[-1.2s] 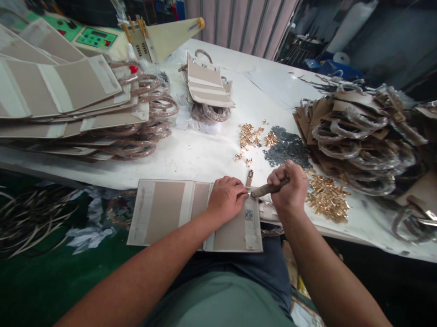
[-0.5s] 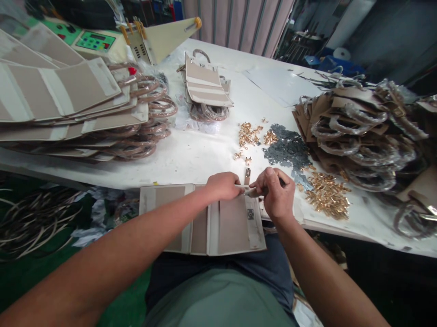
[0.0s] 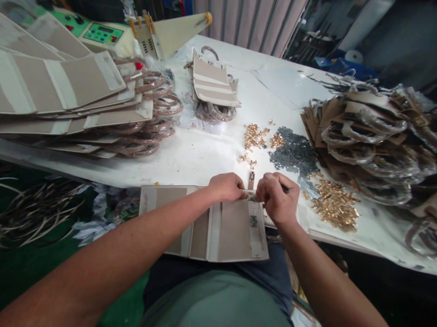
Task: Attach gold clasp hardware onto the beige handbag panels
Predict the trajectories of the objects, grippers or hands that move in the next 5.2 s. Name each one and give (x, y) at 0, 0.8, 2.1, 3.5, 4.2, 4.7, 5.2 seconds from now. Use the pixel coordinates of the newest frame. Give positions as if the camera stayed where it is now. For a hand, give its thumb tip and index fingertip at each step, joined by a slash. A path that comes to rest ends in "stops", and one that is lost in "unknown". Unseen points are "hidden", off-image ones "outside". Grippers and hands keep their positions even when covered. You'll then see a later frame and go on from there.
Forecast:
metal hand tool: (263, 193) (261, 189) (271, 194) (276, 220) (275, 211) (264, 211) (249, 217)
left hand: (247, 194)/(240, 196) (247, 194)/(238, 196) (246, 192)/(242, 194) (240, 255)/(256, 227) stops
right hand: (267, 172)/(272, 195) (247, 180)/(255, 199) (275, 178)/(279, 198) (285, 194)/(292, 211) (299, 188)/(301, 201) (247, 202)/(258, 221) (233, 212)/(250, 226)

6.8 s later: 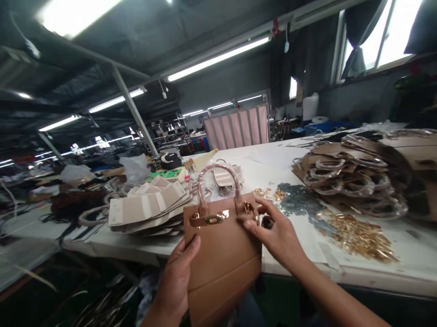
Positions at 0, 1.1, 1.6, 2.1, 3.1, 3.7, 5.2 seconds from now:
beige handbag panel with handles: (224, 268) (243, 257) (213, 235) (241, 236) (303, 274) (307, 266) (303, 263)
metal hand tool: (266, 221) hidden (238, 237) (274, 227) (277, 229) (268, 240) (257, 240)
left hand: (203, 237)/(204, 223) (217, 230)/(231, 227) (190, 234)/(208, 220) (235, 237)/(219, 213) (265, 266)/(270, 270) (267, 257)/(271, 263) (266, 259)/(270, 262)
right hand: (244, 221)/(249, 201) (265, 204)/(272, 225) (221, 249)/(227, 212) (255, 225)/(251, 216) (275, 238)/(266, 232) (272, 221)/(281, 235) (258, 229)/(266, 244)

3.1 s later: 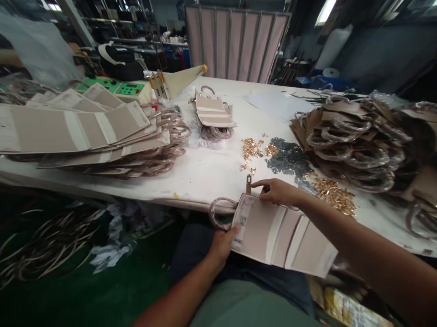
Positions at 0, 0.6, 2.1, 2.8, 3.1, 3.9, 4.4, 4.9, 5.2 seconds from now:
beige handbag panel with handles: (283, 236) (291, 231) (288, 228) (294, 234) (294, 232) (288, 231) stops
metal hand tool: (266, 189) (260, 205) (248, 206) (259, 203) (257, 201) (259, 202) (263, 201) (268, 200) (272, 200)
small dark metal backing plate: hidden hidden hidden hidden hidden hidden hidden (290, 171) (255, 204)
left hand: (244, 226)/(245, 225) (247, 217)/(248, 220) (246, 218)/(248, 219) (238, 221)/(236, 220) (243, 211)/(246, 195) (242, 205)/(247, 194) (239, 206)/(245, 193) (242, 208)/(246, 195) (244, 209)/(247, 196)
right hand: (262, 199)/(251, 190) (273, 186)/(279, 202) (253, 194)/(258, 211) (256, 201)/(254, 201) (255, 198)/(254, 201) (257, 198)/(253, 199) (291, 172)/(291, 169) (291, 172)/(291, 172) (261, 199)/(259, 195)

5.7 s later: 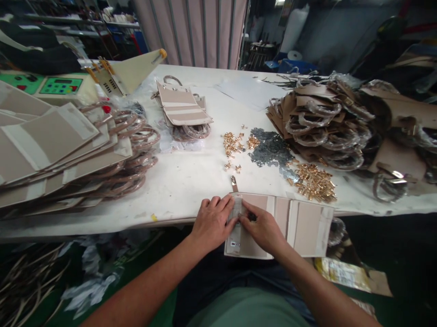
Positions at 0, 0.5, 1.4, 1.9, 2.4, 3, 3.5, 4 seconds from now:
metal hand tool: (251, 217) (263, 237) (247, 197) (247, 197) (264, 195) (249, 190) (237, 181) (238, 181)
small dark metal backing plate: (240, 216) (243, 208) (236, 201) (238, 199) hidden hidden hidden hidden
left hand: (237, 218)/(235, 199) (236, 218)/(235, 200) (230, 203)/(229, 189) (238, 197)/(230, 202) (242, 196)/(233, 198) (238, 196)/(231, 197) unknown
right hand: (242, 217)/(240, 200) (244, 212)/(242, 202) (240, 201)/(239, 203) (241, 200)/(240, 201) (270, 168)/(270, 186) (255, 166)/(260, 183) (222, 168)/(236, 186) (223, 178)/(236, 193)

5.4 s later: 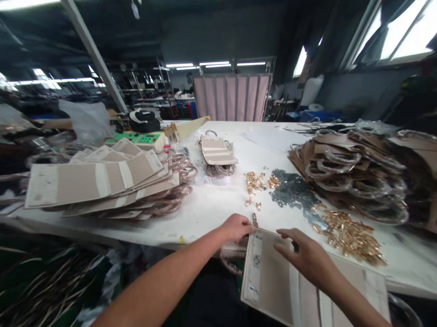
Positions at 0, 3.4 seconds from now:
beige handbag panel with handles: (309, 286) (215, 147)
beige handbag panel with handles: (102, 179) (61, 148)
left hand: (257, 231)/(253, 236) (5, 160)/outside

